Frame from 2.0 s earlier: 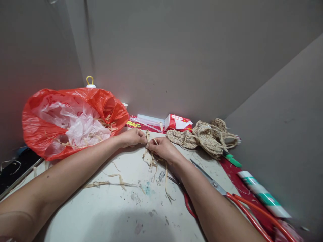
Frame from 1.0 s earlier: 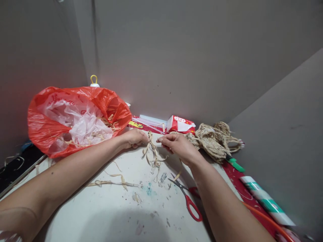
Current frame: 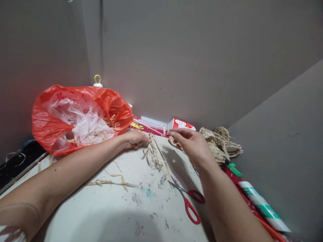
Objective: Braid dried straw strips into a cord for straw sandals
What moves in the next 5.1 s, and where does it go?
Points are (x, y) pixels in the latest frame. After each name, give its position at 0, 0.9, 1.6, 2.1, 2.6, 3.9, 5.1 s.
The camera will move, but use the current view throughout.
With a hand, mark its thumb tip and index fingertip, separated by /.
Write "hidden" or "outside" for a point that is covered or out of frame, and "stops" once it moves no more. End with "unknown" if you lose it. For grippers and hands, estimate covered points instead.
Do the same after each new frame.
braided straw cord: (152, 149) (150, 145) (150, 147) (148, 145) (149, 148) (149, 149) (151, 142)
left hand: (152, 143)/(147, 141) (150, 144)/(149, 144) (149, 142)/(150, 143) (149, 141)/(149, 141) (150, 143)/(150, 144) (148, 145)/(149, 148) (156, 159)/(151, 161)
right hand: (165, 135)/(165, 134) (149, 146)/(150, 153) (163, 134)/(162, 140) (155, 137)/(152, 141) (148, 140)/(148, 145) (148, 145)/(150, 148) (149, 144)/(155, 148)

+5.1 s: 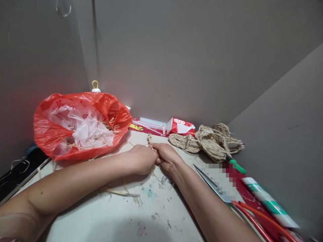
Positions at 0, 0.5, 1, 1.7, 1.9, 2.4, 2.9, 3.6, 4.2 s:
braided straw cord: (150, 143) (148, 151) (147, 153) (149, 151) (151, 149) (151, 150) (150, 141) (148, 146) (148, 147)
left hand: (155, 159)/(150, 162) (148, 147)/(149, 148) (146, 146)/(147, 149) unknown
right hand: (148, 144)/(154, 149) (144, 144)/(151, 153) (142, 145)/(147, 151) (147, 145)/(150, 149) (148, 144)/(151, 149) (151, 148)/(157, 152) (147, 151)/(145, 156) (159, 138)/(162, 147) (160, 174)/(165, 179)

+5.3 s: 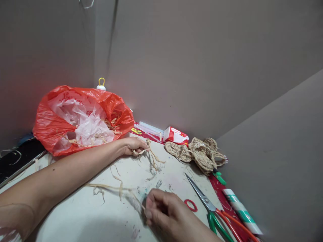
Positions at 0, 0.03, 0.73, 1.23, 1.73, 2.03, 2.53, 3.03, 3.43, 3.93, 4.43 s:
long dried straw strip: (138, 200) (139, 205) (144, 222) (144, 222) (144, 222) (144, 222) (144, 222) (139, 188) (135, 164) (122, 157) (124, 152)
left hand: (152, 151)/(147, 149) (151, 151)/(147, 149) (151, 148)/(149, 149) (151, 150)/(149, 152) (150, 150)/(147, 152) (145, 144)/(140, 145) (168, 196)/(167, 203) (137, 235)/(138, 231) (150, 162)/(153, 162) (147, 145)/(146, 145) (147, 146)/(145, 145)
right hand: (148, 206)/(147, 213) (150, 206)/(150, 212) (149, 142)/(148, 149) (147, 142)/(151, 152) (149, 148)/(155, 154) stops

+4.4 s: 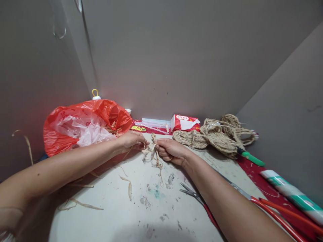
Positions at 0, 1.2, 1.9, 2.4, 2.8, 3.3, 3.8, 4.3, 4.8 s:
long dried straw strip: (129, 153) (126, 160) (127, 161) (128, 159) (129, 157) (131, 159) (127, 154) (130, 157) (149, 178)
left hand: (148, 142)/(145, 142) (150, 144)/(144, 144) (148, 146)/(145, 145) (149, 147)/(147, 146) (150, 148)/(146, 145) (154, 147)/(152, 147) (148, 145)/(147, 145) (149, 146)/(150, 148) (151, 148)/(150, 148)
right hand: (153, 142)/(160, 146) (152, 140)/(160, 146) (152, 140)/(160, 147) (152, 140)/(160, 147) (151, 140)/(159, 147) (152, 141)/(160, 147) (147, 144)/(156, 149) (149, 146)/(153, 149) (149, 145)/(158, 148)

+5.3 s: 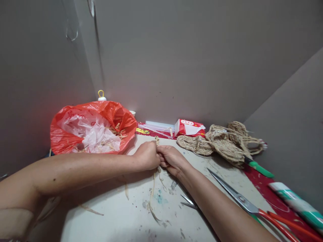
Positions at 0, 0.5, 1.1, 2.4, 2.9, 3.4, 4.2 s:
braided straw cord: (157, 148) (156, 146) (157, 150) (152, 147) (149, 149) (146, 151) (154, 149)
long dried straw strip: (153, 190) (163, 180) (172, 174) (177, 188) (170, 178) (163, 168) (175, 176)
left hand: (158, 157)/(157, 154) (152, 147)/(154, 143) (156, 148)/(154, 150) (158, 152)/(154, 154) unknown

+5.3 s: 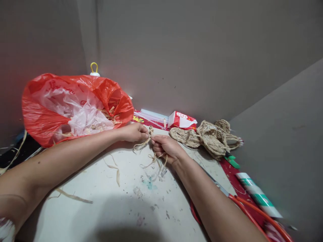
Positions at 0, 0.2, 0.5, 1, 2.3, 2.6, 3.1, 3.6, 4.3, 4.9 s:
long dried straw strip: (163, 165) (159, 164) (159, 163) hidden (168, 167) (169, 168) (172, 172) (177, 178) (147, 167) (125, 159)
left hand: (151, 138)/(145, 141) (149, 137)/(146, 142) (150, 145)/(149, 144) (158, 152)/(153, 156) (152, 138)/(149, 142) (155, 138)/(150, 143) (154, 141)/(149, 144) (154, 141)/(150, 145) (152, 140)/(144, 139) (153, 140)/(149, 143)
right hand: (150, 138)/(156, 142) (150, 139)/(154, 142) (149, 140)/(158, 143) (152, 135)/(158, 140) (148, 138)/(151, 144) (148, 137)/(151, 143) (148, 139)/(151, 145) (153, 141)/(154, 148) (152, 142)/(149, 146) (147, 144)/(153, 154)

